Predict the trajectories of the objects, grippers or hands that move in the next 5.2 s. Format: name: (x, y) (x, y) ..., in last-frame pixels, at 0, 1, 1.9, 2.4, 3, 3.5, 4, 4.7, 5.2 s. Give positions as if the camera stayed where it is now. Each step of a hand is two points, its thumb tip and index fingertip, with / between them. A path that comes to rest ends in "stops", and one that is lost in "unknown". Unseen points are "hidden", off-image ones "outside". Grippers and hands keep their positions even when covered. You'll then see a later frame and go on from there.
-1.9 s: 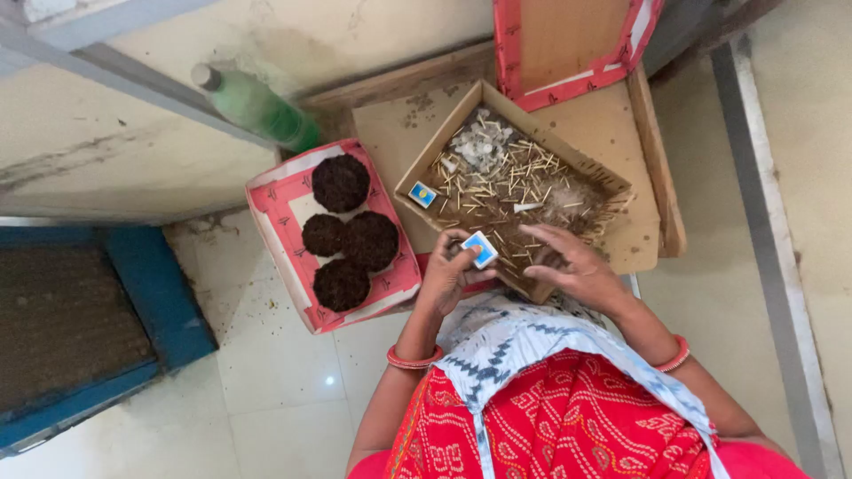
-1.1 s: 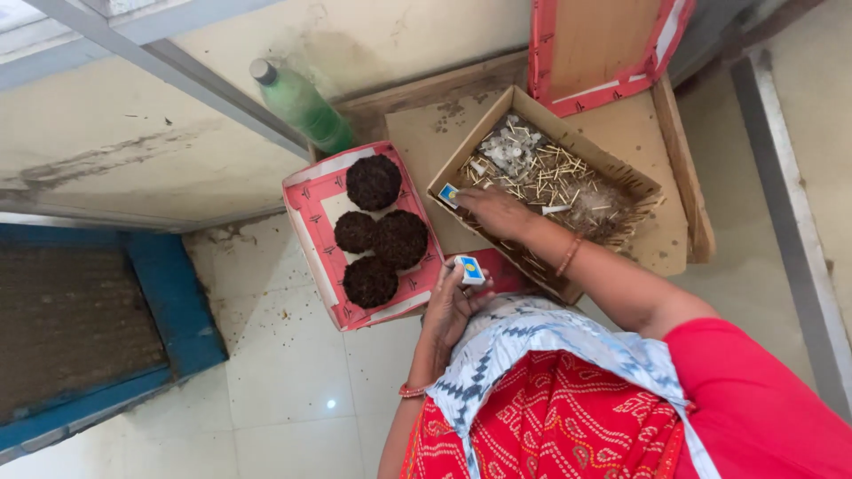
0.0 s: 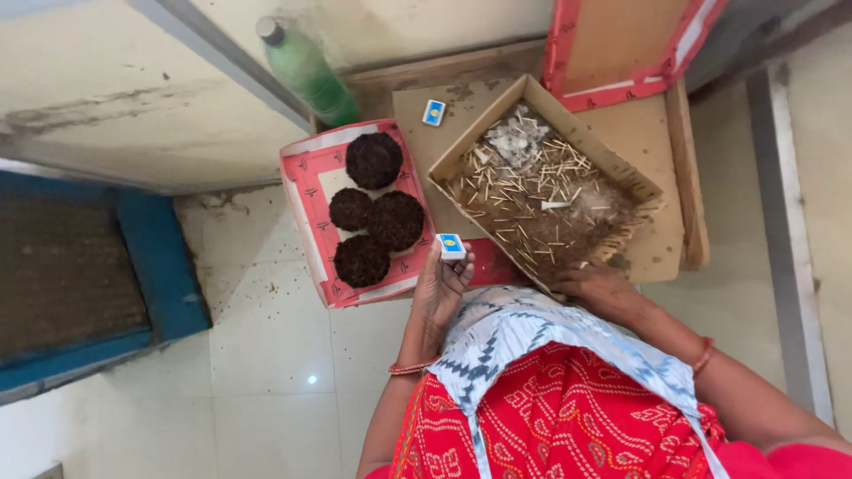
blue and yellow matchbox: (450, 246) (464, 251) (474, 267) (486, 271) (474, 257) (486, 242) (487, 248) (444, 151) (439, 150)
cardboard box of spent matches: (543, 184) (511, 173) stops
small white candle: (555, 205) (555, 205) (555, 205) (555, 205) (555, 205) (555, 205) (555, 205) (555, 205) (522, 206)
wooden matchstick: hidden hidden hidden hidden (503, 250) (528, 223) (558, 208) (598, 187) (594, 206)
left hand: (432, 242)/(456, 243) (453, 243)/(457, 243) (479, 267)/(482, 265) (486, 279)/(490, 272) (475, 242)/(477, 228) (502, 253)/(490, 219) (497, 257)/(496, 232) (497, 185)/(478, 150) (507, 221)/(502, 207)
right hand: (568, 305)/(552, 285) (486, 267)/(471, 249) (500, 293)/(493, 282) (507, 300)/(498, 288) (508, 246)/(505, 244) (533, 232)/(525, 223) (540, 224)/(537, 210) (613, 187)/(610, 184) (613, 206)/(604, 202)

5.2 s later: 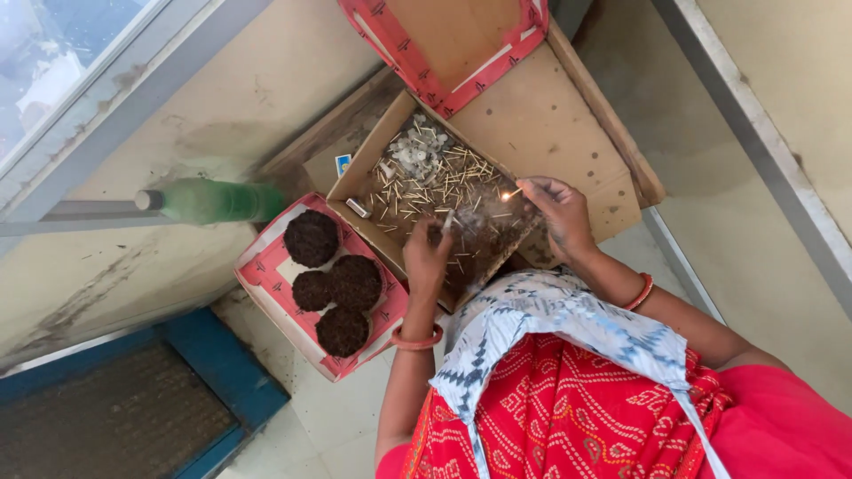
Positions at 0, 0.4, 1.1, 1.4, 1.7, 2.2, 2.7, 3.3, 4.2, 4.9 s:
small white candle: (447, 224) (446, 268) (443, 264) (446, 265) (443, 265) (443, 264) (442, 266) stops
wooden matchstick: (514, 193) (465, 213) (455, 214) (451, 234) (448, 238) (446, 238) (445, 233) (445, 241) (444, 245) (435, 252)
left hand: (450, 235)/(439, 224) (444, 279)/(446, 253) (440, 279)/(440, 275) (442, 280)/(439, 277) (444, 282)/(436, 279) (446, 281)/(436, 278) (447, 282)/(435, 278) (447, 283)/(434, 280) (446, 282)/(433, 279) (448, 283)/(427, 280)
right hand: (530, 186)/(522, 183) (480, 205)/(469, 206) (472, 201)/(463, 195) (463, 221)/(457, 217) (459, 226)/(453, 223) (458, 225)/(450, 224) (458, 221)/(450, 220) (458, 228)/(450, 230) (456, 236)/(450, 237) (452, 248)/(446, 244)

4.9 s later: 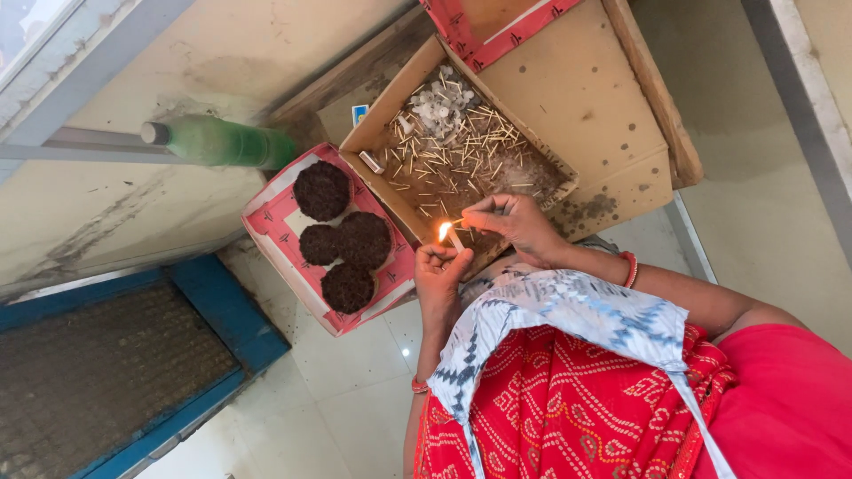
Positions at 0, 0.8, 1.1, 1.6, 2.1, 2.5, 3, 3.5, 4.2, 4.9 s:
small white candle: (455, 241) (456, 240) (456, 241) (457, 241) (460, 236) (455, 236) (453, 235) (464, 225) (508, 190) (462, 245)
wooden matchstick: (455, 221) (456, 221) (457, 222) (459, 221) (469, 200) (627, 178) (498, 155) hidden hidden hidden
round bundle of brush heads with red band: (363, 241) (363, 241) (363, 241) (363, 241) (363, 241) (363, 241) (363, 241) (363, 241) (371, 238) (426, 265)
left hand: (465, 255)/(443, 250) (464, 253)/(444, 249) (465, 254)/(444, 248) (465, 255)/(443, 249) (461, 251)/(442, 248) (457, 249)/(441, 246) (453, 253)/(438, 249) (462, 241)/(450, 235) (394, 264)/(376, 208) (447, 300)/(391, 236)
right hand: (474, 218)/(467, 214) (471, 218)/(466, 214) (472, 220)/(466, 214) (472, 218)/(467, 214) (484, 201)/(479, 195) (629, 155)/(633, 151) (509, 160)/(497, 144) (476, 243)/(467, 236) (525, 196)/(519, 183) (482, 237)/(475, 224)

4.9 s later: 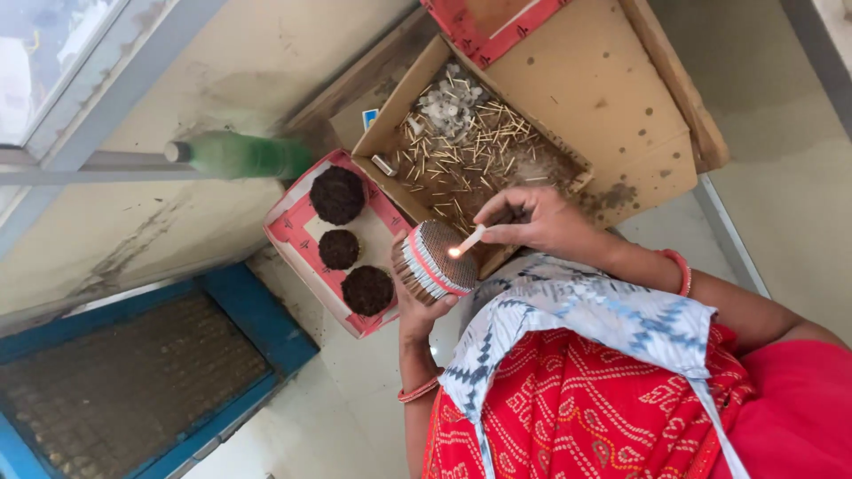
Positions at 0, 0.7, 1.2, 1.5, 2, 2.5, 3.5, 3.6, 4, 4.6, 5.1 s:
small white candle: (470, 241) (469, 219) (464, 229) (465, 216) (465, 215) (477, 241) (479, 236) (485, 248) (476, 230) (483, 251) (481, 258)
left hand: (458, 297)/(402, 235) (469, 296)/(410, 237) (475, 303)/(416, 242) (476, 303)/(416, 243) (478, 301)/(415, 238) (476, 295)/(414, 234) (467, 289)/(402, 233) (465, 288)/(401, 233) stops
right hand: (490, 232)/(482, 219) (483, 209)/(474, 199) (468, 211)/(465, 211) (471, 200)/(472, 199) (468, 202)/(470, 198) (481, 227)/(481, 229) (482, 222)/(486, 217) (488, 227)/(489, 226) (479, 220)/(483, 215) (484, 235)/(487, 228) (482, 239)/(485, 234)

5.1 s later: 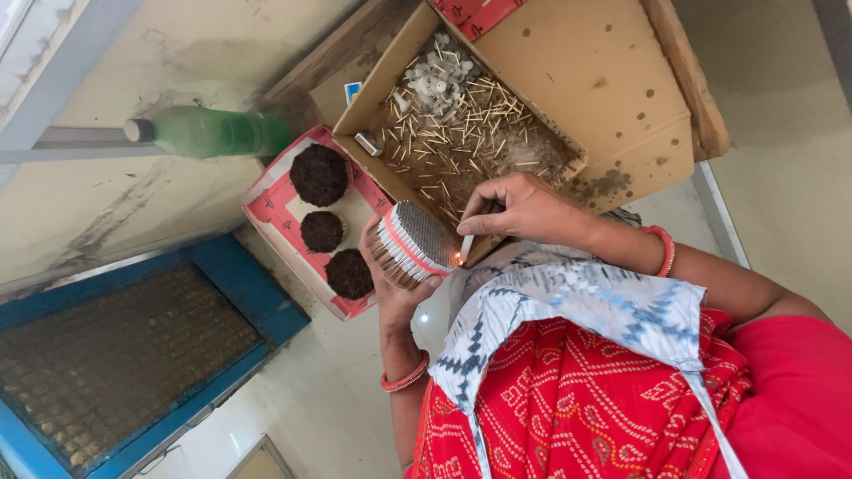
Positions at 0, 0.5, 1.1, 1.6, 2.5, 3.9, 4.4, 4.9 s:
small white candle: (466, 246) (455, 235) (438, 196) (445, 181) (473, 207) (480, 211) (464, 189) (473, 226)
round bundle of brush heads with red band: (414, 243) (422, 244) (430, 245) (436, 239) (434, 228) (428, 222) stops
left hand: (442, 277)/(376, 218) (452, 279)/(387, 218) (459, 282)/(396, 215) (464, 277)/(404, 205) (465, 265)/(400, 196) (459, 260)/(392, 191) (462, 269)/(396, 194) (459, 263)/(390, 196)
right hand: (467, 227)/(471, 220) (458, 213)/(461, 213) (441, 181)/(445, 178) (444, 165)/(451, 162) (476, 188)/(481, 187) (480, 200)/(487, 196) (465, 177)/(471, 172) (475, 202)/(479, 204)

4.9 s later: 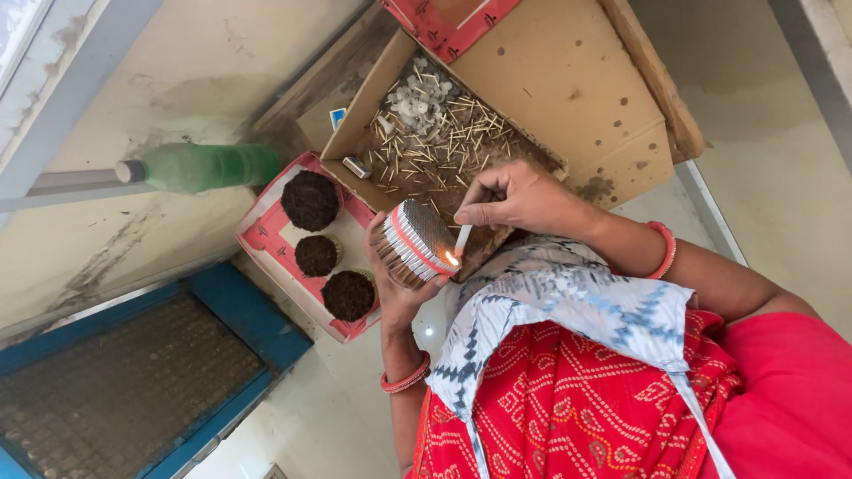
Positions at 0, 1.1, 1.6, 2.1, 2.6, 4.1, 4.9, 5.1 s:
small white candle: (462, 239) (464, 225) (448, 206) (434, 189) (432, 189) (468, 251) (463, 229) (461, 245)
right hand: (462, 216)/(467, 218) (462, 216)/(468, 210) (448, 193)/(455, 187) (431, 176)/(439, 169) (428, 175)/(437, 168) (466, 235)/(471, 230) (459, 216)/(467, 206) (459, 231)/(464, 224)

